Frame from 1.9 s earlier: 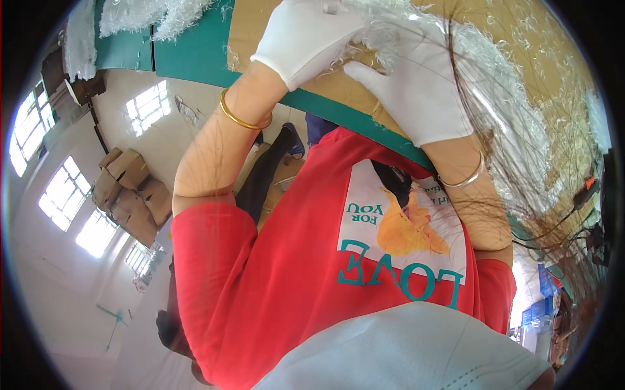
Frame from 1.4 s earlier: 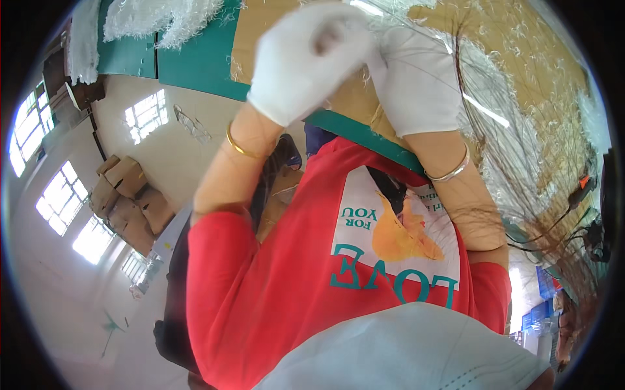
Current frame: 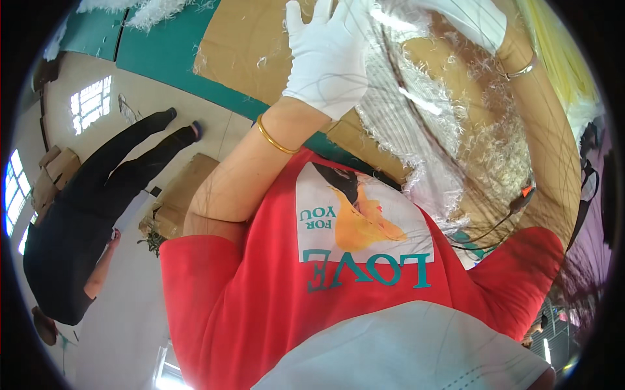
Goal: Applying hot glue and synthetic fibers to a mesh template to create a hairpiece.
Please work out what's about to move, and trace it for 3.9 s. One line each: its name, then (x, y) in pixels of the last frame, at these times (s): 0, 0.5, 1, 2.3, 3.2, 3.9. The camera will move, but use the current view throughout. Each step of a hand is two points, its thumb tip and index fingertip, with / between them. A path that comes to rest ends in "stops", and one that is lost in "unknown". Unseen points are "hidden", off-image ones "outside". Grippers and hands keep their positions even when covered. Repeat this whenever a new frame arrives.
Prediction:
wing-shaped ribbed template with white fibers: (415, 122) (415, 127) (417, 127) (428, 114) (419, 89) (454, 126)
left hand: (365, 40)/outside (371, 41)/outside (375, 46)/(374, 7) (387, 18)/(370, 31) (396, 27)/outside (421, 28)/(433, 32)
right hand: outside outside/(402, 6) (434, 53)/(425, 43) (427, 82)/(422, 57) (441, 71)/(454, 30) (507, 40)/(500, 20)

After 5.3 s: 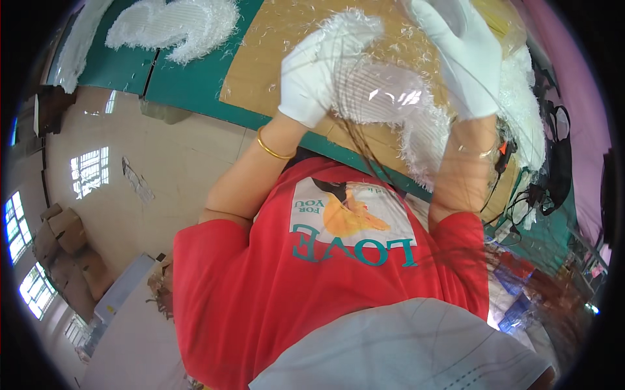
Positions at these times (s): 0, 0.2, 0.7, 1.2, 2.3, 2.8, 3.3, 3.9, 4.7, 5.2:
wing-shaped ribbed template with white fibers: (395, 97) (381, 98) (391, 100) (372, 107) (380, 103) (375, 100) (388, 103) (384, 95) (376, 63) (367, 63)
left hand: (337, 44)/(350, 30) (336, 43)/(347, 28) (340, 44)/(348, 30) (361, 27)/(377, 22) (346, 27)/(343, 25) (346, 20)/(344, 10) (351, 20)/(352, 6) (345, 4)/(350, 1) (310, 13)/outside outside
right hand: (391, 12)/outside (366, 43)/(365, 26) (387, 24)/(371, 11) (382, 63)/(376, 41) (475, 34)/(442, 3) (373, 26)/outside (373, 12)/(368, 29) (362, 21)/(370, 9) (354, 76)/(350, 61) (376, 87)/(383, 65)

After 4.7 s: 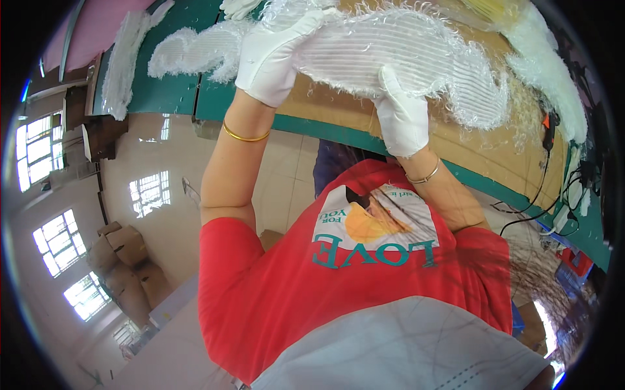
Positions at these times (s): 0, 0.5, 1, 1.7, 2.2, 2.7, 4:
wing-shaped ribbed template with white fibers: (395, 54) (382, 54) (399, 42) (407, 21) (485, 42) outside (446, 8)
left hand: (316, 18)/outside outside (296, 31)/(315, 33) (363, 36)/(378, 51) (417, 19)/(421, 28) unknown
right hand: (381, 72)/(375, 59) (404, 78)/(405, 55) (438, 63)/(433, 44) (454, 61)/(458, 31) (486, 47)/(464, 27) unknown

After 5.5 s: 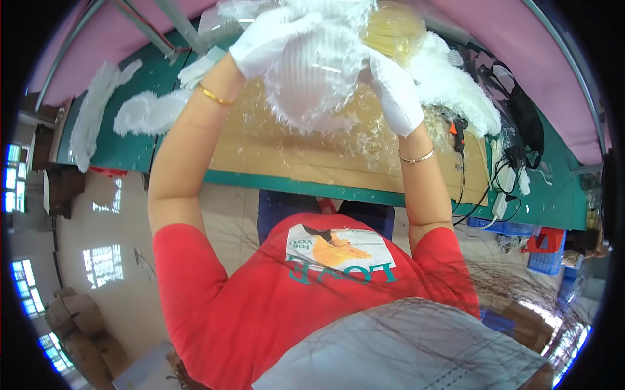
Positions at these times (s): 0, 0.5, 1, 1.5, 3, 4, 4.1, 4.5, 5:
wing-shaped ribbed template with white fibers: (314, 63) (315, 74) (317, 82) (284, 78) (295, 69) (284, 76) (277, 77) (250, 57) (317, 38)
left hand: (317, 22)/(332, 14) (311, 9)/outside (286, 12)/outside (231, 27)/(259, 12) (193, 82)/(211, 58) (195, 63)/(210, 49) (192, 63)/(207, 49) (185, 66)/(193, 55) (338, 79)/(338, 43)
right hand: (361, 59)/(350, 57) (389, 65)/(368, 62) (330, 99)/(335, 83) (328, 51)/(300, 67) (396, 82)/(391, 72) (358, 51)/(348, 47) (356, 51)/(346, 46) (351, 54)/(352, 47) (365, 35)/(354, 28)

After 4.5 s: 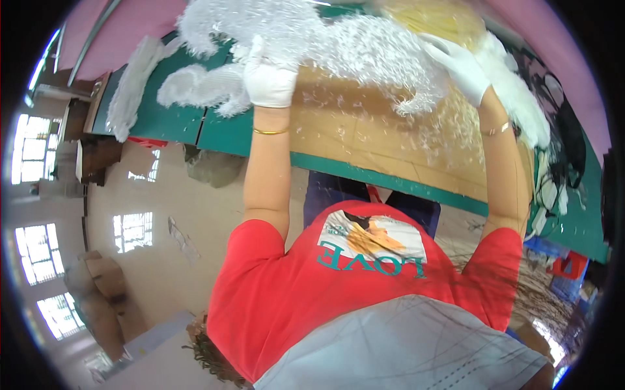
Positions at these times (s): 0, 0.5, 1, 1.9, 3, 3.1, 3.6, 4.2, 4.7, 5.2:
wing-shaped ribbed template with white fibers: (322, 41) (389, 31) (447, 68) (269, 44) hidden hidden hidden hidden hidden hidden
long white fluffy fiber strip: hidden hidden hidden hidden hidden hidden (495, 86) (490, 56) (504, 16) (490, 33)
left hand: (253, 41)/(263, 31) (408, 76)/(412, 40) (394, 63)/(407, 54) (190, 63)/(195, 50) (233, 33)/(205, 25) (293, 13)/outside (471, 89)/(462, 82) (488, 13)/(485, 11) outside outside
right hand: (421, 52)/(421, 46) (435, 36)/(423, 27) (509, 93)/(497, 71) (304, 32)/(301, 27) (385, 115)/(397, 114) (415, 121)/(426, 119) (515, 105)/(521, 105) (488, 81)/(499, 59) (533, 48)/(535, 45) (569, 117)/(569, 118)

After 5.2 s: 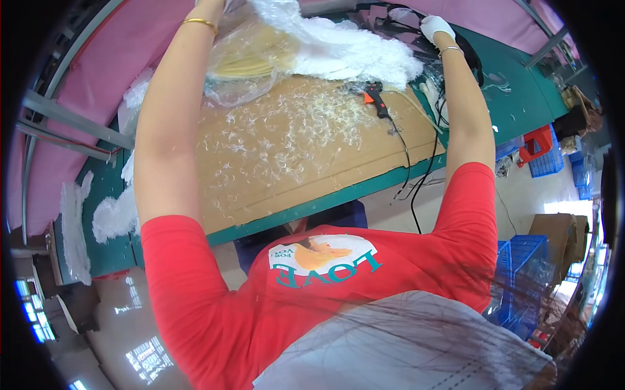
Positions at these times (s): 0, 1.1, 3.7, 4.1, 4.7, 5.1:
long white fluffy fiber strip: (288, 19) (302, 30) hidden (236, 150) (255, 142) (248, 160)
right hand: (420, 21)/(423, 21) (310, 1)/outside unknown

